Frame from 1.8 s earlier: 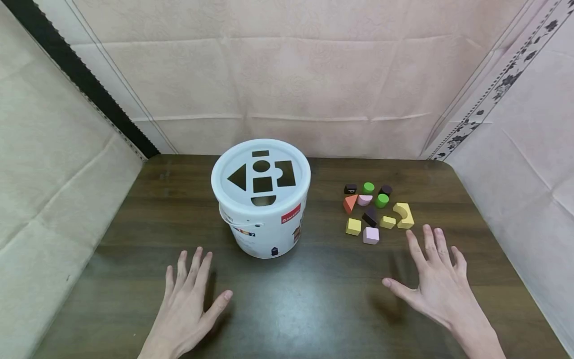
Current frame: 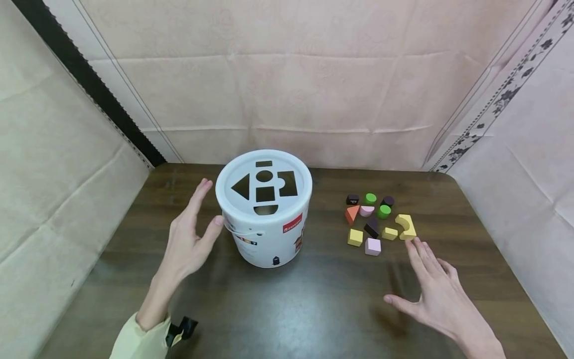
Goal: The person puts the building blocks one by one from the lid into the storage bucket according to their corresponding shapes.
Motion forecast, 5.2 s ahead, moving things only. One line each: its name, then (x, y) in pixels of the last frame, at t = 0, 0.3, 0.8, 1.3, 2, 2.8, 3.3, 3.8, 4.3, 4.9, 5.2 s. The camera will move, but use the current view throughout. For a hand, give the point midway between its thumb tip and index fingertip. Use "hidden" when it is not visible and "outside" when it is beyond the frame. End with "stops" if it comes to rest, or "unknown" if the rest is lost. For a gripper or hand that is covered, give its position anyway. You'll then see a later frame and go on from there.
left hand: (215, 199) (224, 190) stops
right hand: (394, 268) (390, 269) (395, 262) (406, 250) (418, 237) (418, 229) (414, 228) (411, 226) (409, 226) stops

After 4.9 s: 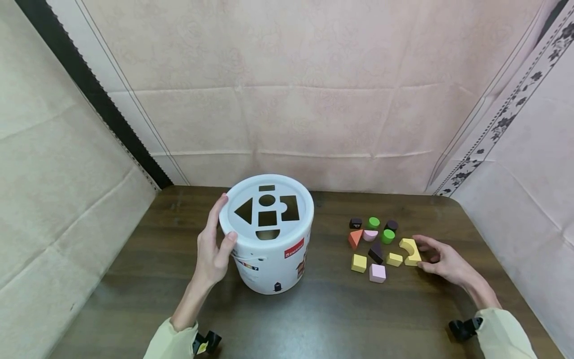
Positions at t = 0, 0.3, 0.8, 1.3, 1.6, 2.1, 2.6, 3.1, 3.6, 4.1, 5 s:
yellow arch block: (412, 251) (411, 252) (414, 249) (410, 243) (407, 238) (397, 230) (382, 222) (365, 217) (345, 213) (327, 208) (301, 203)
right hand: (412, 250) (411, 251) (414, 250) (410, 243) (407, 239) (397, 231) (384, 223) (366, 219) (347, 214) (329, 207) (304, 202)

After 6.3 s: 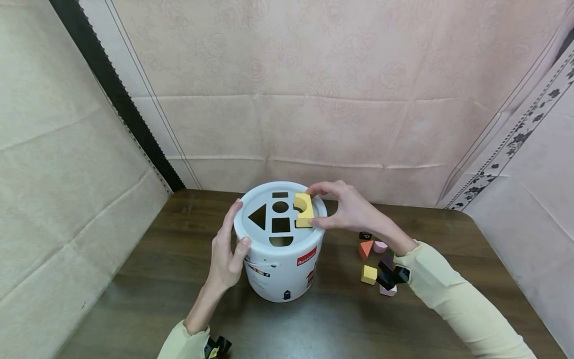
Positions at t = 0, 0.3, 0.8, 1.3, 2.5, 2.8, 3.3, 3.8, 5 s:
right hand: (308, 209) (307, 210) (314, 205) (347, 208) (409, 244) (415, 250) (419, 260) (416, 269) (407, 272)

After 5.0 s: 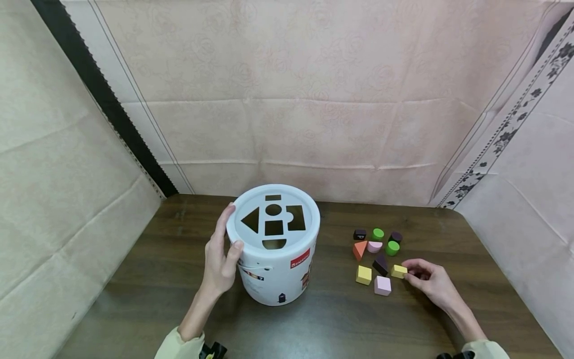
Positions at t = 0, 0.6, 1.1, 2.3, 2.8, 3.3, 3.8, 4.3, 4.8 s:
small yellow rectangular block: (399, 271) (398, 266) (391, 254) (365, 212) (345, 200) (325, 193) (305, 188) (290, 186) (279, 190)
right hand: (401, 271) (402, 266) (396, 254) (369, 213) (350, 200) (330, 191) (309, 186) (294, 185) (282, 188)

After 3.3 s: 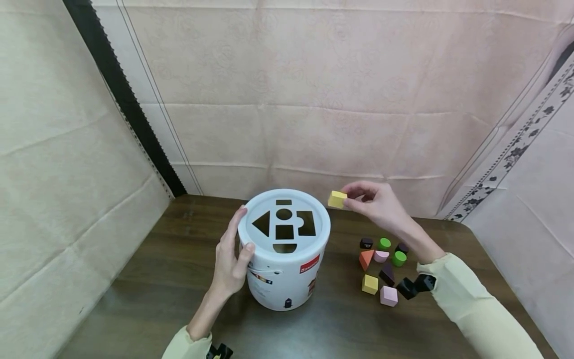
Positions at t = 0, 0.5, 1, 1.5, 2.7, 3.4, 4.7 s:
small yellow rectangular block: (337, 199) (318, 194) (303, 192) (291, 195) hidden hidden hidden
right hand: (341, 198) (321, 192) (305, 190) (293, 193) (308, 190) (374, 206) (414, 240)

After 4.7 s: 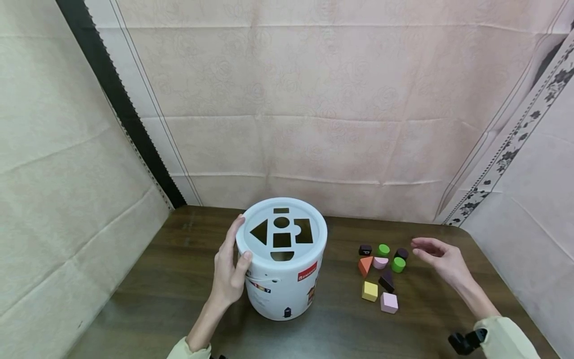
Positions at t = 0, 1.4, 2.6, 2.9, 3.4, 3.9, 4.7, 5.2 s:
dark purple cylinder block: (402, 254) (402, 254) (405, 252) (403, 249) (393, 242) (382, 236) (366, 221) (352, 213)
right hand: (412, 245) (403, 254) (404, 252) (402, 248) (393, 241) (382, 235) (367, 220) (352, 213)

